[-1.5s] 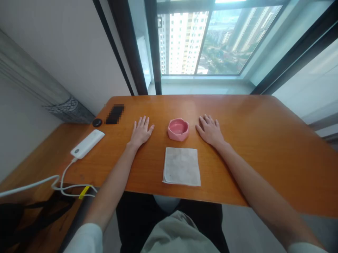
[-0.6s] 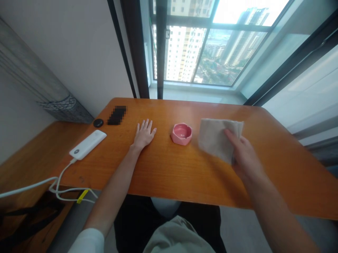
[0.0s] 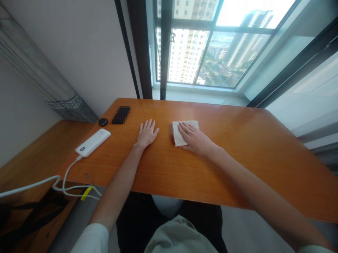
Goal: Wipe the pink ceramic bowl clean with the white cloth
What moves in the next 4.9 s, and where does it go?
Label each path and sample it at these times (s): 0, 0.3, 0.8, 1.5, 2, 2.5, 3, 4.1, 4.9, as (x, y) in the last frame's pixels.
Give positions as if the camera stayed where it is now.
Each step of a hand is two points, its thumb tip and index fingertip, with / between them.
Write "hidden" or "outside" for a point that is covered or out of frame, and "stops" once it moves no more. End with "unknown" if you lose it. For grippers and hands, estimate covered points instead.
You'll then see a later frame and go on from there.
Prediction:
pink ceramic bowl: (182, 131) (182, 130) (183, 134) (179, 142) (180, 143) stops
white folded cloth: (185, 133) (183, 135) (193, 130) (188, 145) stops
left hand: (158, 128)/(154, 121) (158, 129)/(154, 121) (183, 153)/(181, 125) (182, 155)/(179, 131) (181, 156)/(184, 134) (182, 159)/(181, 133) (181, 164)/(181, 129) stops
right hand: (180, 145)/(178, 126) (178, 141)/(179, 137) (187, 127)/(186, 133) (188, 131)/(181, 140) (191, 128)/(184, 135) (190, 131)/(181, 141) stops

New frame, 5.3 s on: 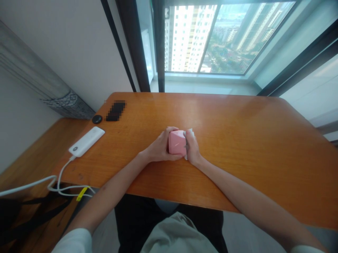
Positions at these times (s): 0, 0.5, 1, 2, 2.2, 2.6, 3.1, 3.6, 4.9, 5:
white folded cloth: (188, 143) (189, 142) (189, 142) (190, 138) (190, 138) (188, 142) (190, 138) stops

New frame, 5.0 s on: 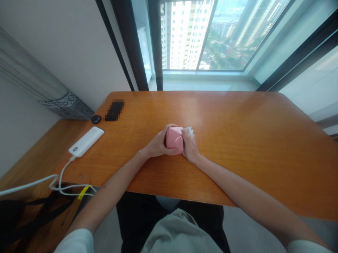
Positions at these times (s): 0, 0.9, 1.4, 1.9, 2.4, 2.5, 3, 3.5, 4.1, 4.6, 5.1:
pink ceramic bowl: (175, 140) (172, 144) (170, 148) (172, 149) (172, 150) (172, 150) (175, 147) hidden hidden hidden (178, 149)
white folded cloth: (189, 134) (182, 154) (175, 141) (178, 137) (182, 143) (180, 144) (184, 139) (186, 138) (179, 149) (184, 142) (187, 141)
left hand: (179, 153)/(177, 127) (171, 145)/(180, 135) (174, 148)/(178, 138) (174, 153)/(180, 138) (173, 157)/(180, 139) (174, 158)/(181, 141) (182, 155)/(186, 139) unknown
right hand: (183, 129)/(178, 138) (171, 162)/(179, 155) (177, 147)/(170, 128) (181, 152)/(167, 135) (180, 155)/(176, 132) (180, 151)/(176, 133) (186, 150)/(178, 131) (188, 154)/(179, 133) (182, 150)/(173, 140) (184, 153)/(177, 134) (188, 152)/(180, 133)

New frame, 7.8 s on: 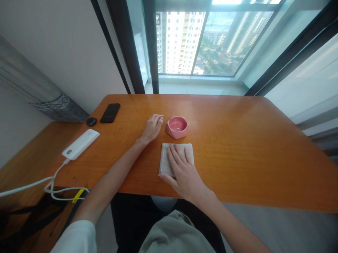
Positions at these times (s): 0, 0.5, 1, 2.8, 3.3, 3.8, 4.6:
white folded cloth: (177, 160) (178, 161) (178, 161) (254, 151) (269, 156) stops
left hand: (161, 118)/(164, 117) (149, 125)/(146, 117) unknown
right hand: (162, 172)/(168, 148) (199, 126)/(201, 119) (193, 130)/(190, 119) (238, 148)/(241, 136) (210, 148)/(206, 135) (179, 140)/(175, 129) (179, 141)/(175, 130)

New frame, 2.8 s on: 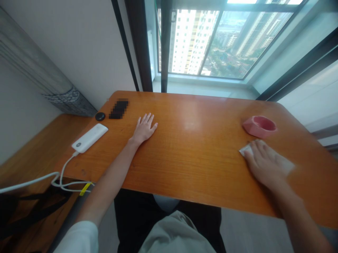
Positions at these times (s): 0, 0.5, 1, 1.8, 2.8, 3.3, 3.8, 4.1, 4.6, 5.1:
pink ceramic bowl: (259, 126) (259, 126) (259, 126) (259, 126) (243, 124) (187, 126) stops
white folded cloth: (267, 158) (285, 165) (285, 165) (285, 165) (285, 165) (285, 165) (222, 163) (195, 162) (180, 160) (180, 160)
left hand: (156, 123)/(153, 115) (156, 123)/(154, 115) (172, 135)/(176, 124) (180, 147)/(185, 134) (163, 129)/(163, 121) stops
right hand: (248, 153)/(252, 141) (219, 151)/(216, 138) (187, 141)/(183, 130) (187, 141)/(183, 130) (232, 126)/(235, 117) (191, 135)/(183, 123) unknown

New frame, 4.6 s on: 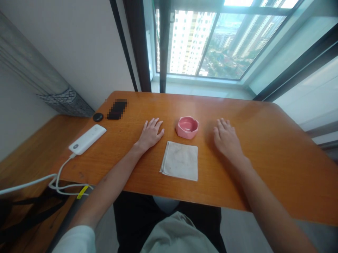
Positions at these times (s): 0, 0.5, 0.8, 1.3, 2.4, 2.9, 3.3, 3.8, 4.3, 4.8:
pink ceramic bowl: (187, 127) (187, 127) (187, 127) (187, 127) (187, 127) (184, 129) (180, 131) (181, 143) (183, 146) (185, 145)
white folded cloth: (180, 161) (180, 161) (180, 161) (180, 161) (214, 109) (188, 124) (191, 131) (194, 143) (194, 145) (197, 146)
left hand: (163, 130)/(163, 122) (163, 129)/(163, 122) (163, 129)/(162, 122) (163, 129)/(162, 122) (163, 130)/(162, 122) (163, 130)/(163, 122) (177, 144)/(175, 120) (184, 157)/(186, 135) (185, 165)/(190, 147) (185, 166)/(189, 131)
right hand: (214, 130)/(216, 122) (215, 131)/(216, 124) (215, 130)/(217, 124) (215, 130)/(217, 124) (203, 126)/(203, 123) (181, 135)/(182, 125) (182, 132)/(182, 133) (194, 130)/(185, 136) (196, 130)/(186, 139) (197, 129)/(184, 139)

